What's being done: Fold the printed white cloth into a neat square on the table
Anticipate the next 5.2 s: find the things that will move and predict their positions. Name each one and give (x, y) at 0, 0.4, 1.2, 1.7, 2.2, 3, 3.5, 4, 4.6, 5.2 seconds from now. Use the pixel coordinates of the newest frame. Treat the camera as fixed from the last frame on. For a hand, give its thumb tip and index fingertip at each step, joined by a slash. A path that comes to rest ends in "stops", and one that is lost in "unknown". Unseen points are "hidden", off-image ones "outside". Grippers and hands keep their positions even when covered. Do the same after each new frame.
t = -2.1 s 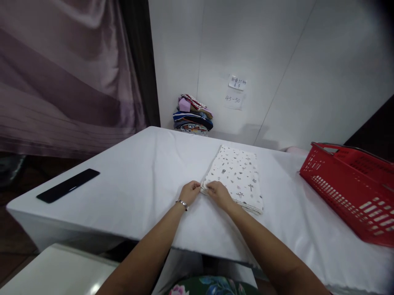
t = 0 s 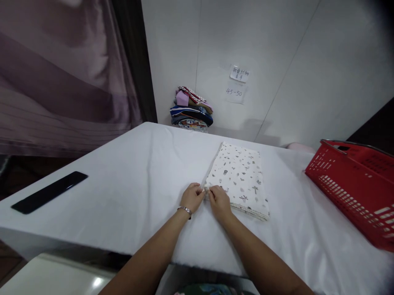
left hand: (203, 192)/(203, 196) (202, 191)/(202, 194) (201, 191)/(200, 194) (202, 191)/(200, 193) (201, 189)/(202, 192) (203, 189)/(200, 188) (204, 189)/(201, 186) stops
right hand: (210, 191)/(207, 193) (206, 195)/(204, 194) (208, 192)/(206, 192) (207, 193)/(204, 193) (207, 193)/(206, 192) (207, 192)/(204, 192) (211, 202)/(206, 193) (281, 226)/(275, 218) (264, 217)/(262, 210) (268, 214)/(263, 207)

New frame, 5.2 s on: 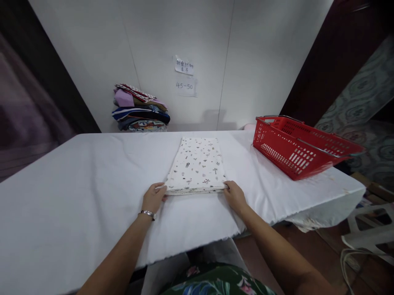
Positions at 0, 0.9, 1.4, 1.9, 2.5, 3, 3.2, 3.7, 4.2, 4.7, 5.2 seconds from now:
printed white cloth: (198, 165) (203, 172) (199, 172) (199, 173) (200, 174) stops
left hand: (167, 187)/(165, 185) (174, 203)/(173, 199) (173, 208)/(172, 209) (176, 211)/(175, 211) (173, 186)/(171, 192) (179, 180)/(176, 185) (180, 172)/(178, 178) (183, 152)/(181, 158) (180, 149)/(179, 152) (182, 145)/(179, 148) (190, 147)/(186, 144)
right hand: (227, 188)/(223, 184) (242, 201)/(236, 196) (217, 194)/(210, 183) (179, 191)/(176, 179) (197, 181)/(195, 172) (209, 171)/(209, 164) (207, 168)/(209, 162) (201, 162)/(203, 157) (204, 157)/(205, 152) (203, 149)/(205, 146) (204, 147)/(207, 144)

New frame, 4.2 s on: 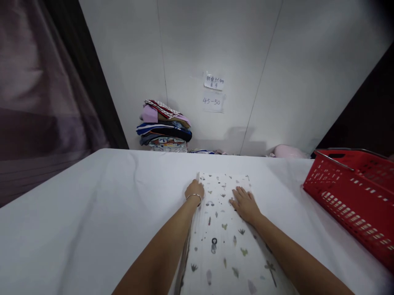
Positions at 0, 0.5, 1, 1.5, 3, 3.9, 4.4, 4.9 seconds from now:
printed white cloth: (225, 232) (225, 231) (224, 229) (226, 230) (240, 260) (238, 258) stops
left hand: (200, 183)/(198, 184) (203, 174)/(199, 177) (213, 179)/(208, 172) (215, 183)/(209, 174) (188, 286)/(186, 279) (188, 269)/(185, 275) (192, 259)/(189, 261) (196, 249)/(193, 244)
right hand: (231, 200)/(233, 191) (230, 186)/(232, 179) (231, 182)/(235, 176) (236, 186)/(239, 180) outside outside outside outside

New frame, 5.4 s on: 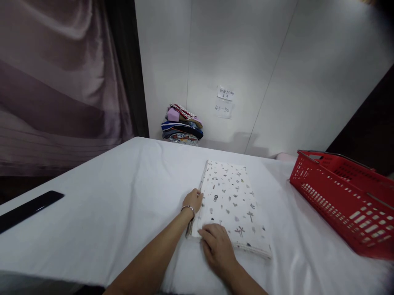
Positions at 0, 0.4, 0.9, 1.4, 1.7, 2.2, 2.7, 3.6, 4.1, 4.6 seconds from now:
left hand: (202, 194)/(200, 195) (203, 190)/(201, 193) (203, 186)/(200, 190) (204, 181)/(203, 185) (207, 178)/(202, 179) (205, 176)/(202, 179) (206, 175)/(203, 178) (207, 171)/(204, 174) (206, 170)/(204, 172) (216, 180)/(216, 173)

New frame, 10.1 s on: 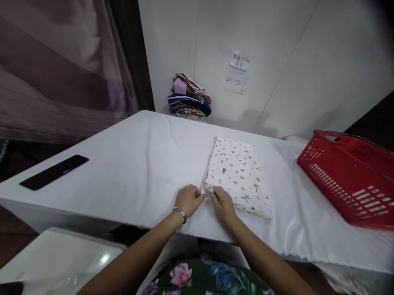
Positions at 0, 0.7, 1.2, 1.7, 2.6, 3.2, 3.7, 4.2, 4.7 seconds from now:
left hand: (204, 195)/(200, 198) (206, 193)/(203, 198) (204, 179)/(203, 186) (205, 178)/(208, 177) (208, 171)/(205, 174) (208, 178)/(207, 175) (213, 177)/(212, 167) (219, 180)/(215, 170) (224, 165)/(218, 157)
right hand: (213, 194)/(209, 195) (210, 200)/(206, 191) (214, 196)/(207, 189) (208, 200)/(202, 195) (206, 200)/(201, 192) (243, 191)/(241, 182) (244, 184)/(245, 173) (243, 180)/(244, 172) (243, 163)/(245, 159)

